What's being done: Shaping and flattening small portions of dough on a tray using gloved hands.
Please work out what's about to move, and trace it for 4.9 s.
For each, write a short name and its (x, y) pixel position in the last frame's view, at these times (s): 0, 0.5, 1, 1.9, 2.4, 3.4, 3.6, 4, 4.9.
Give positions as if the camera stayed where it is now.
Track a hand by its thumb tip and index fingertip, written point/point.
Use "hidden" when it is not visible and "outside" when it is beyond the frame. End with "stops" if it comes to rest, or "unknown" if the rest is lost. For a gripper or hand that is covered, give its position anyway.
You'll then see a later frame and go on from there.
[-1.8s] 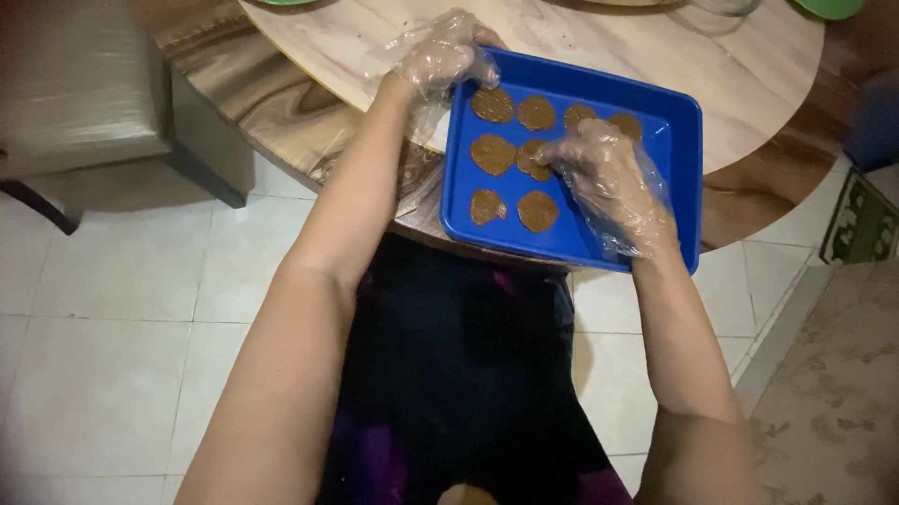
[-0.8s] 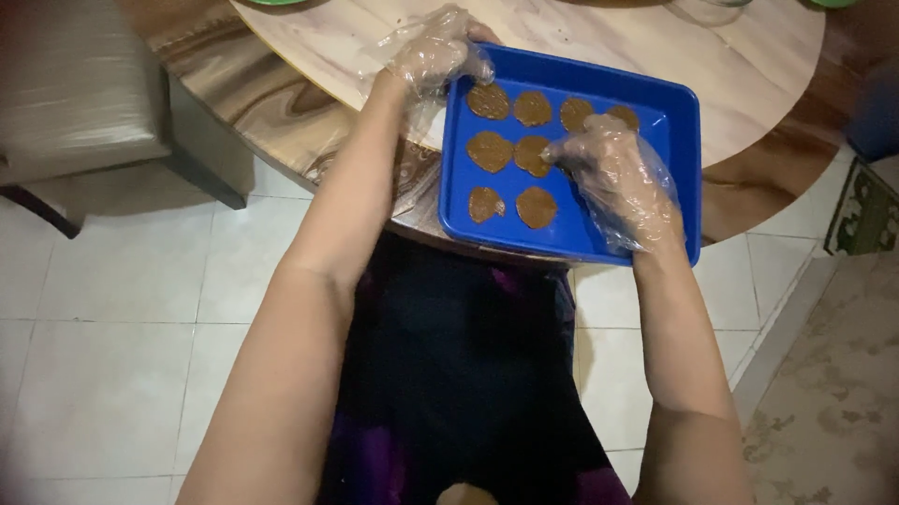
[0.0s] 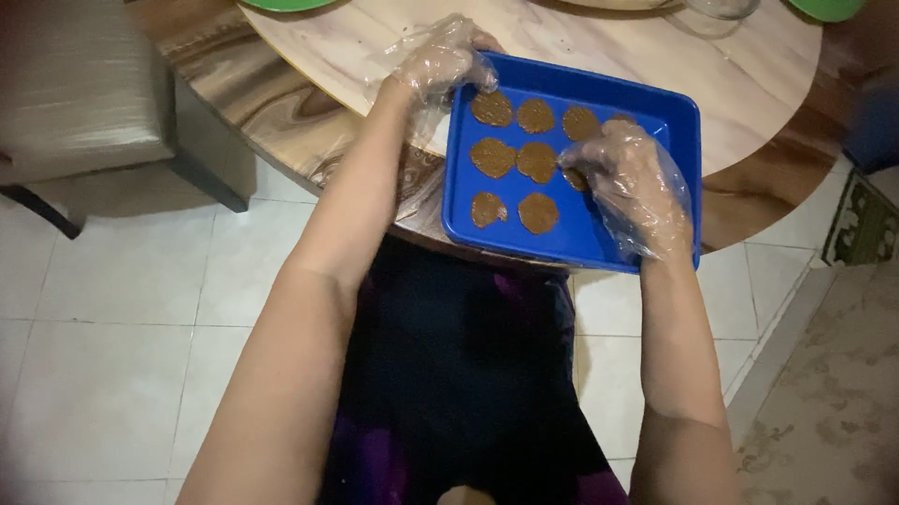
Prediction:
right hand: (592, 160)/(565, 156) (545, 149)/(532, 146) (548, 160)/(525, 153) (551, 162)/(525, 158) (549, 170)/(529, 163) (560, 169)/(532, 166) (549, 157)/(529, 150) (543, 155)/(527, 147) (548, 165)/(528, 156)

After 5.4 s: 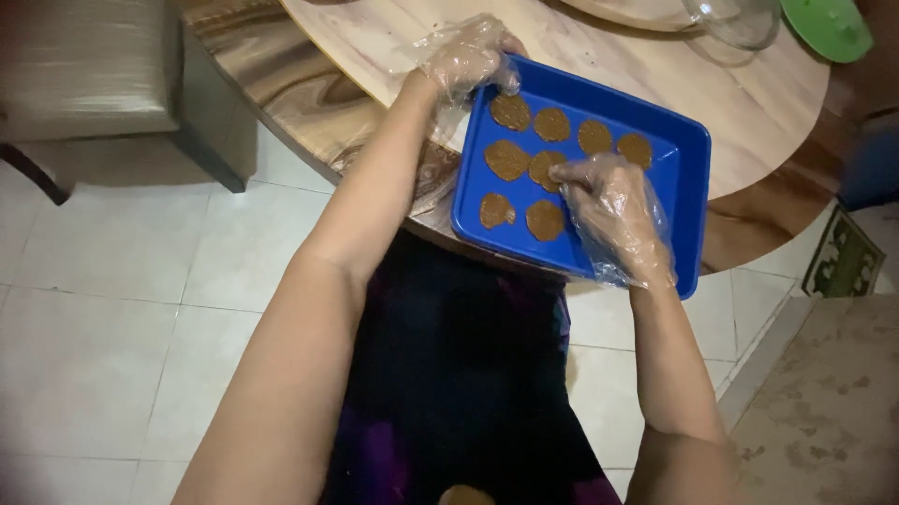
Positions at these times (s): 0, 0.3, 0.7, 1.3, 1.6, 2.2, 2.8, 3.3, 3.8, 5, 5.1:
blue plastic tray: (583, 175) (580, 175) (582, 175) (583, 177) (582, 177) (572, 223) (571, 222) (578, 201) (567, 196) (581, 197) (573, 204)
left hand: (512, 84)/(524, 75) (514, 85)/(521, 74) (515, 81)/(522, 75) (512, 87)/(525, 78) (515, 84)/(522, 68) (492, 132)/(513, 115) (495, 133)/(518, 118) (496, 116)/(514, 106) (508, 94)/(512, 80) (521, 105)/(522, 102) (520, 116)/(516, 109)
right hand: (575, 180)/(553, 171) (580, 183)/(554, 172) (575, 186)/(556, 176) (568, 172)/(551, 160) (573, 173)/(552, 162) (559, 228)/(550, 233) (559, 235)/(550, 226) (605, 198)/(580, 192) (646, 162)/(625, 145) (581, 224)/(570, 192) (574, 223)/(552, 202)

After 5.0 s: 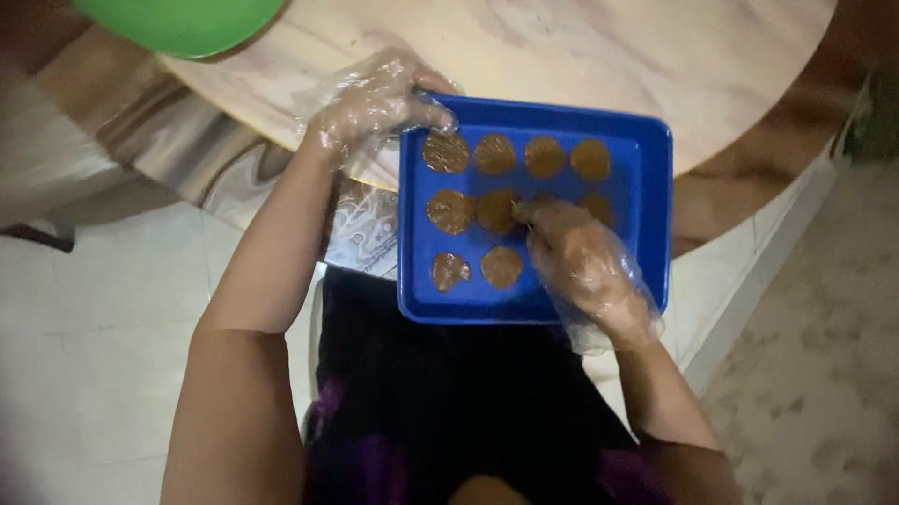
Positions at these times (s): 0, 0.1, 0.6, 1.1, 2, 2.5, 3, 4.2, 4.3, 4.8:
blue plastic tray: (535, 212) (530, 215) (525, 203) (523, 206) (524, 200) stops
left hand: (456, 121)/(462, 108) (459, 129)/(460, 111) (473, 95)/(474, 83) (471, 98)/(470, 98) (471, 91)/(471, 88) (471, 93)/(471, 92) (472, 90)/(472, 87) (471, 92)/(468, 94) stops
right hand: (537, 239)/(525, 203) (533, 234)/(512, 208) (517, 216)/(504, 193) (516, 206)/(511, 194) (515, 237)/(518, 205) (561, 251)/(546, 228) (574, 243)/(565, 214) (566, 250)/(545, 233) (534, 241)/(525, 222) (545, 249)/(539, 205)

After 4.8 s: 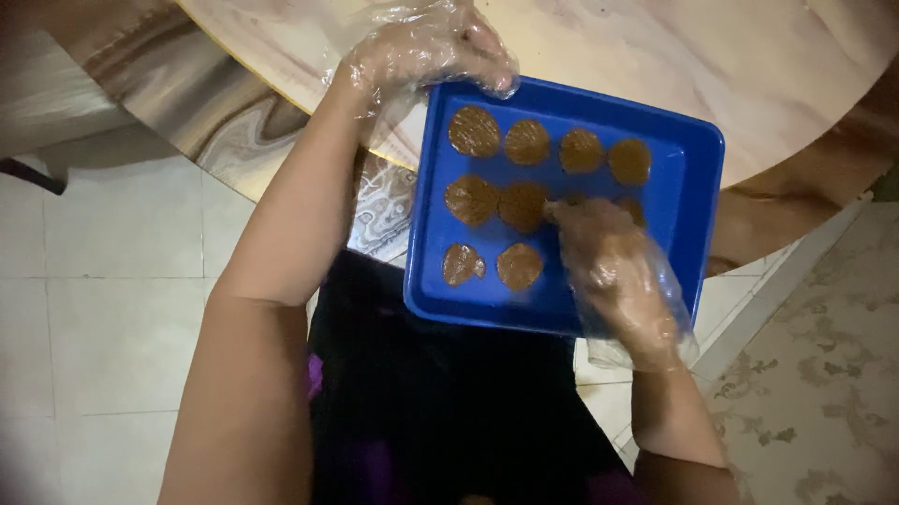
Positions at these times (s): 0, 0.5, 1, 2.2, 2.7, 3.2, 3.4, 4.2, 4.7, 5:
left hand: (517, 83)/(509, 91) (516, 81)/(508, 93) (513, 82)/(506, 92) (510, 83)/(504, 87) (512, 81)/(510, 80) (509, 81)/(502, 74) stops
right hand: (577, 257)/(571, 209) (534, 253)/(516, 220) (516, 211)/(512, 213) (533, 235)/(522, 219) (554, 250)/(533, 210) (543, 212)/(542, 218) (548, 220)/(543, 221) (549, 240)/(525, 209) (538, 219)/(525, 213) (560, 238)/(538, 204)

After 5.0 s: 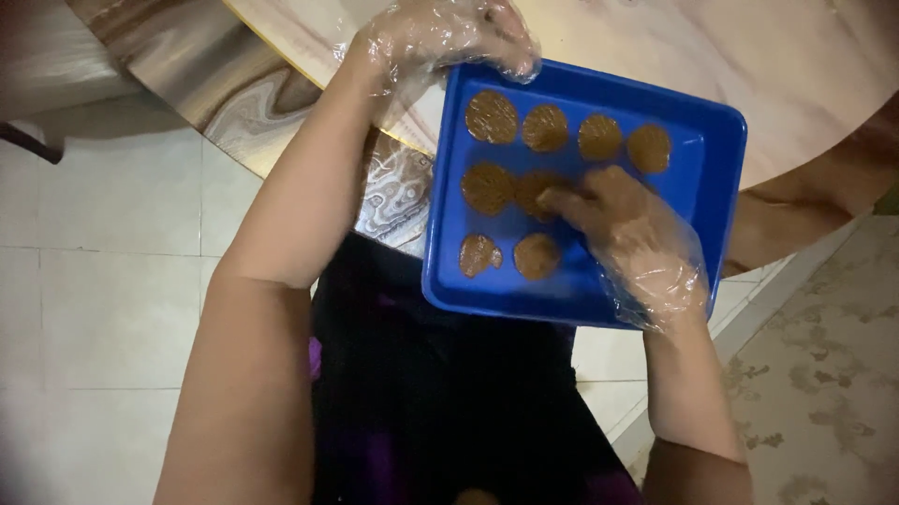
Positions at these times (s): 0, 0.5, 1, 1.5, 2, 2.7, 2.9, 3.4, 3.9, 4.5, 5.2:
wooden toothpick: hidden hidden hidden hidden hidden (545, 209) (544, 206) (558, 198) (549, 208) (559, 200) (573, 193)
left hand: (535, 69)/(527, 59) (534, 71)/(528, 59) (531, 72)/(528, 64) (531, 69)/(529, 66) (532, 71)/(527, 67) (535, 69)/(527, 70) (529, 72)/(524, 70) (533, 73)/(526, 83) (538, 68)/(531, 74) (532, 76)/(529, 77) (532, 73)/(525, 80)
right hand: (574, 233)/(554, 197) (570, 206)/(566, 206) (586, 218)/(558, 196) (572, 225)/(553, 200) (609, 204)/(581, 184) (562, 193)/(557, 210) (571, 193)/(551, 206) (589, 174)/(569, 189) (580, 192)/(550, 207) (596, 184)/(582, 185) (601, 184)/(587, 174)

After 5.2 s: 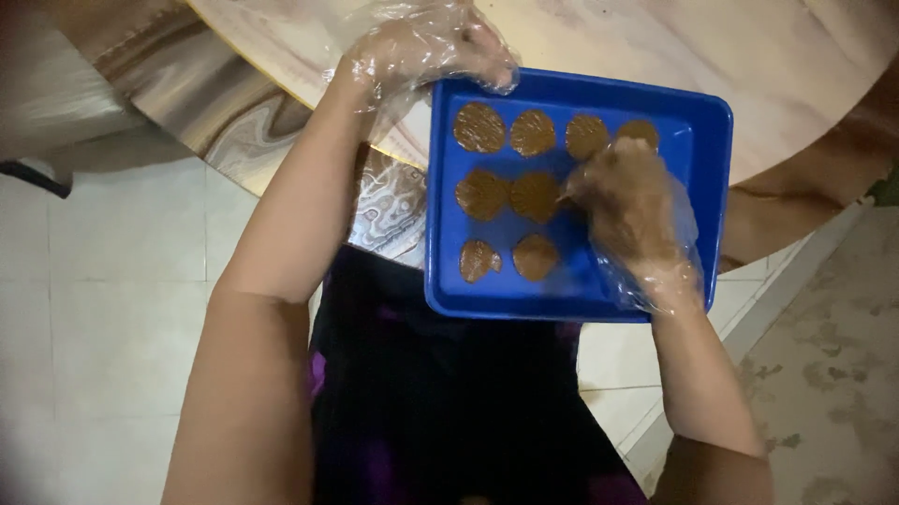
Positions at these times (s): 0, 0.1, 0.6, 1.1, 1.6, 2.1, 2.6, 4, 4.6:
right hand: (591, 186)/(577, 177) (586, 196)/(583, 169) (580, 191)/(561, 198) (592, 177)/(568, 189) (593, 180)/(575, 195) (595, 186)/(572, 185) (580, 182)/(560, 187) (591, 205)/(607, 183) (591, 196)/(584, 214)

